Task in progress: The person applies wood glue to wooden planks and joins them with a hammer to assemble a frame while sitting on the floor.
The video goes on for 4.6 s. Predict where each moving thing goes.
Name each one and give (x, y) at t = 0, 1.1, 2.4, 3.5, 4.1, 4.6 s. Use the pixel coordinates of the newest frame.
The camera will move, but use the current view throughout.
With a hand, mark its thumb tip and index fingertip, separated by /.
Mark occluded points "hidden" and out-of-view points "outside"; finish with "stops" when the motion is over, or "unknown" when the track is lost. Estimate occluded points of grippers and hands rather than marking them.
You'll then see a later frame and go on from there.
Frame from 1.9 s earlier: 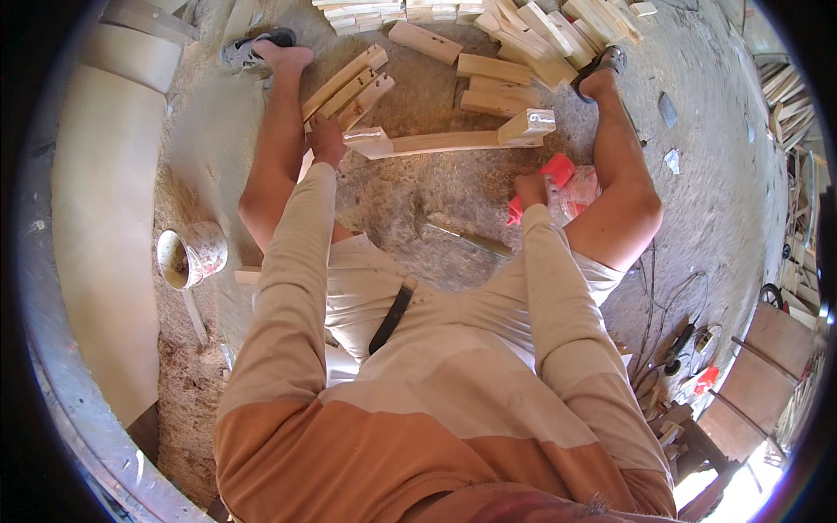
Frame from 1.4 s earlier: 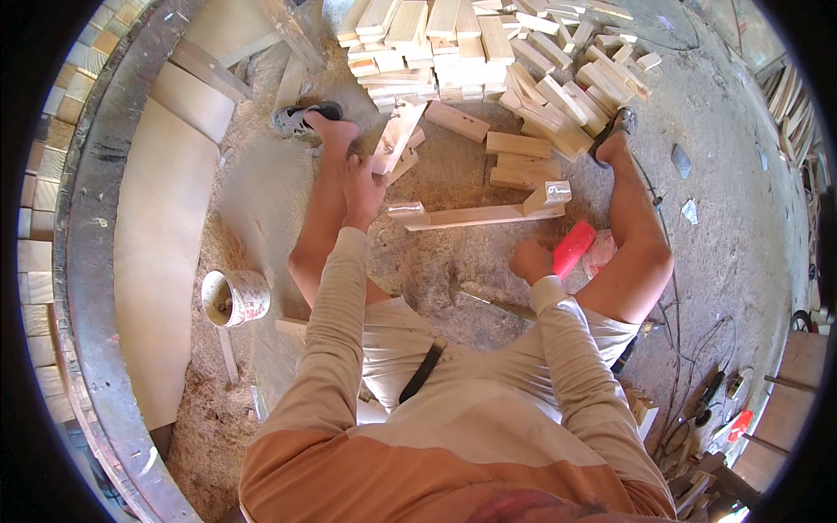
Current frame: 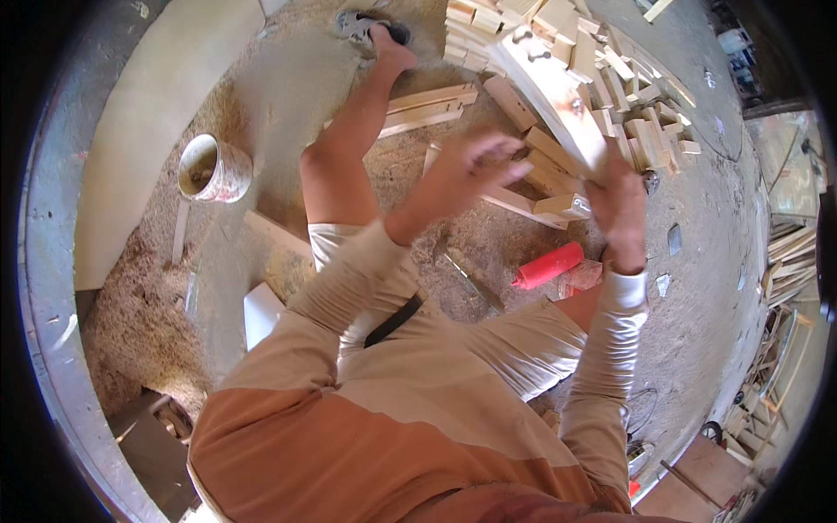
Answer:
long wooden plank with nails: (565, 107) (519, 165) stops
claw hammer: (468, 276) (468, 276) (468, 276) (468, 276) (465, 263) (504, 182)
left hand: (509, 166)/(509, 145) (428, 155)/(417, 151) (427, 152)/(433, 129) (435, 153)/(439, 137) (438, 155)/(446, 128) (438, 153)/(448, 130)
right hand: (581, 178)/(592, 138) (527, 184)/(528, 152) (525, 186)/(527, 154) (475, 257)/(477, 247) (469, 272)/(471, 266) (504, 212)/(512, 212)

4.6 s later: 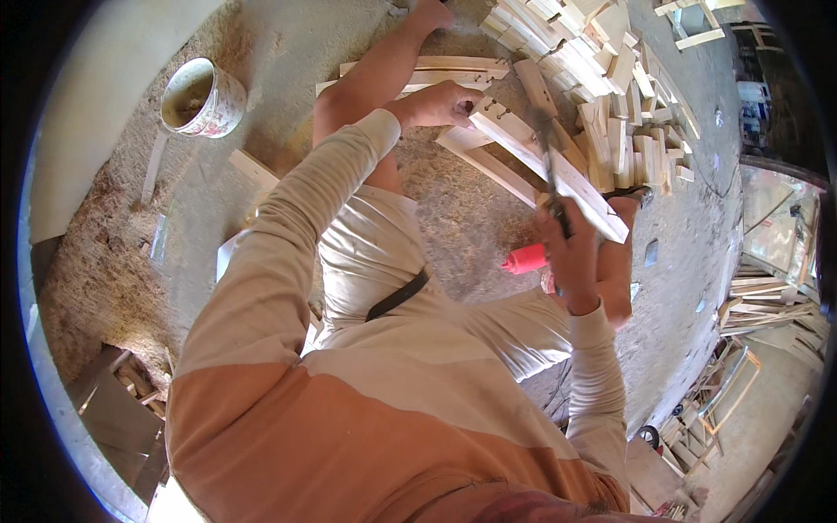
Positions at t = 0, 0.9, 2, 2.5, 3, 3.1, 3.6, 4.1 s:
claw hammer: (552, 183) (555, 126) (580, 184) (701, 239) (598, 179) (593, 177) (568, 176) (570, 175)
left hand: (468, 126)/(483, 105) (467, 127)/(479, 111) (471, 126)/(483, 109) (468, 128)/(480, 110) (465, 126)/(479, 103) (472, 133)/(483, 101) (484, 135)/(482, 92) (481, 133)/(479, 91)
right hand: (542, 211)/(546, 211) (538, 176)/(546, 175) (584, 202)/(581, 196) (602, 185)/(602, 178) (587, 194)/(598, 184) (582, 195)/(593, 180) (571, 191)/(579, 173) (572, 190)/(581, 171)

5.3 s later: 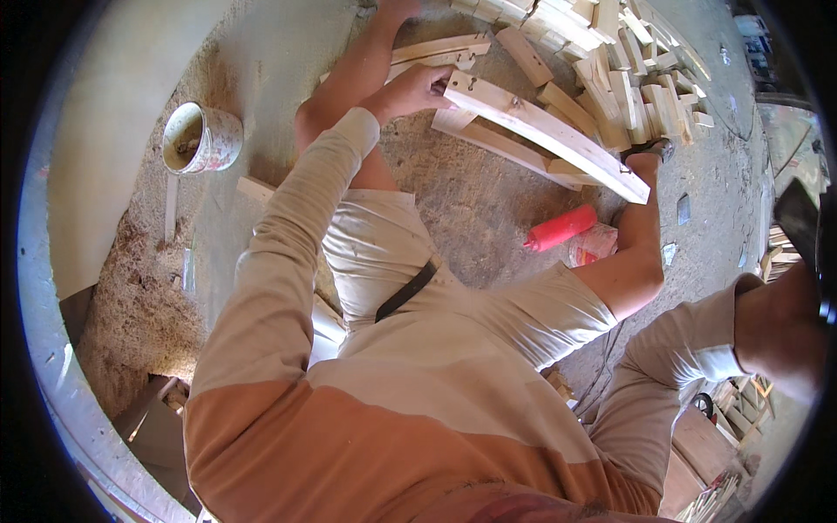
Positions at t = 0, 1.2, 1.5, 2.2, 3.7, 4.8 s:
claw hammer: hidden (799, 205) (547, 159) (668, 228) (680, 243) (757, 341)
left hand: (453, 106)/(465, 81) (453, 103)/(467, 77) (456, 107)/(471, 82) (481, 93)/(458, 67) (585, 164)/(585, 150) (586, 172)/(590, 152)

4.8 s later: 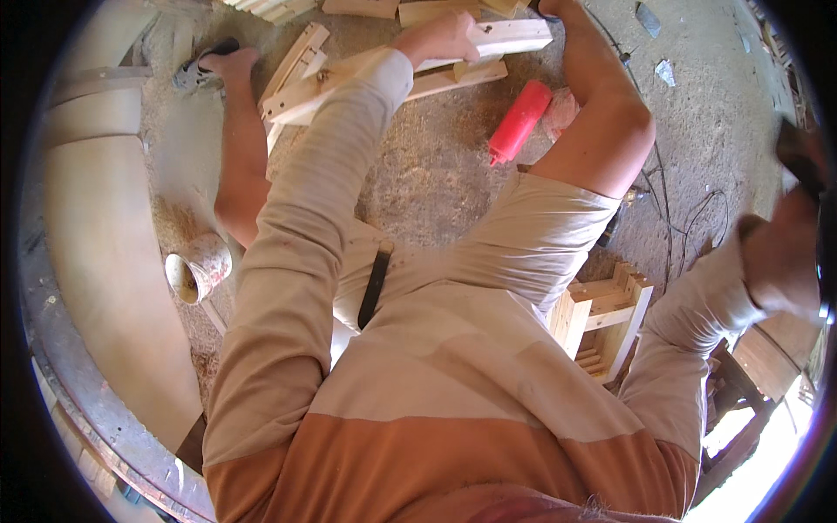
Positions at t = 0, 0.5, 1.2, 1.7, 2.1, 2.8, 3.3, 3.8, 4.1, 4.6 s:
long wooden plank with nails: (405, 60) (401, 63) (400, 62) (413, 82) (424, 152) (410, 53) (376, 5) outside (406, 19) (386, 52)
wooden frame with two crosspieces: (425, 86) (425, 86) (425, 86) (430, 92) (414, 99) (421, 88) (413, 85) (411, 84) (411, 86) (397, 89)
claw hammer: (808, 163) (807, 165) hidden (729, 147) (707, 132) (686, 120) (631, 104) (615, 94) stops
left hand: (475, 61)/(471, 37) (468, 50)/(464, 31) (476, 56)/(468, 37) (473, 95)/(478, 73) (480, 155)/(486, 121) (469, 58)/(475, 32) (472, 14)/outside (484, 7)/outside (447, 25)/outside (427, 62)/(425, 48)
right hand: (795, 147)/(793, 103) (758, 106)/(741, 109) unknown

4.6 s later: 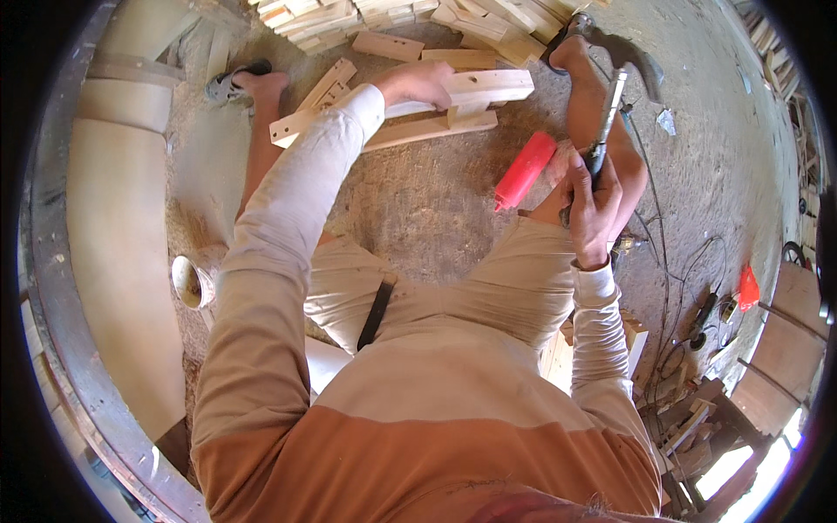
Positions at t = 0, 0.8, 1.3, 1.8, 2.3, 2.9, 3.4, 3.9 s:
claw hammer: (603, 135) (802, 173) (755, 157) (571, 127) (591, 132) (577, 129) (608, 142) (530, 174)
left hand: (441, 107)/(440, 94) (436, 112)/(447, 95) (440, 113)/(451, 95) (444, 119)/(453, 101) (448, 106)/(449, 78) (449, 107)/(441, 78) (471, 156)/(471, 144) (497, 218)/(504, 198)

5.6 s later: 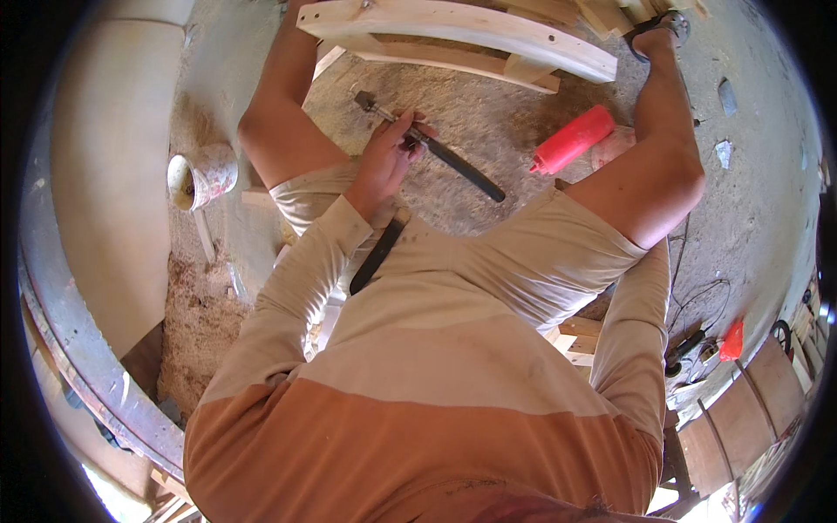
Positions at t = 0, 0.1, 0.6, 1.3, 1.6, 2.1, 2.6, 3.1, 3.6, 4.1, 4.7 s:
claw hammer: (429, 143) (428, 143) (421, 135) (409, 129) (409, 130) (406, 129) (402, 126) (374, 121) (462, 115) (554, 121) (608, 133)
bunch of nails: hidden hidden hidden hidden hidden (702, 204) (750, 195) (468, 149) (434, 152) stops
left hand: (404, 112)/(419, 119) (405, 112)/(421, 119) (394, 108)/(410, 114) (385, 104)/(400, 109) (387, 104)/(402, 108) (386, 104)/(402, 108) (375, 100)/(391, 103) (344, 94)/(359, 95) (445, 122)/(459, 114) (401, 59)/(395, 67) (427, 125)/(425, 123)
right hand: (652, 119)/(655, 119) (654, 120)/(657, 119) (656, 120)/(660, 117) (671, 147)/(673, 142) (683, 167)/(684, 160) (704, 194)/(703, 185) (765, 210)/(766, 188) (478, 158)/(474, 137) (466, 160)/(480, 147) (515, 147)/(526, 153) (563, 144)/(569, 154)

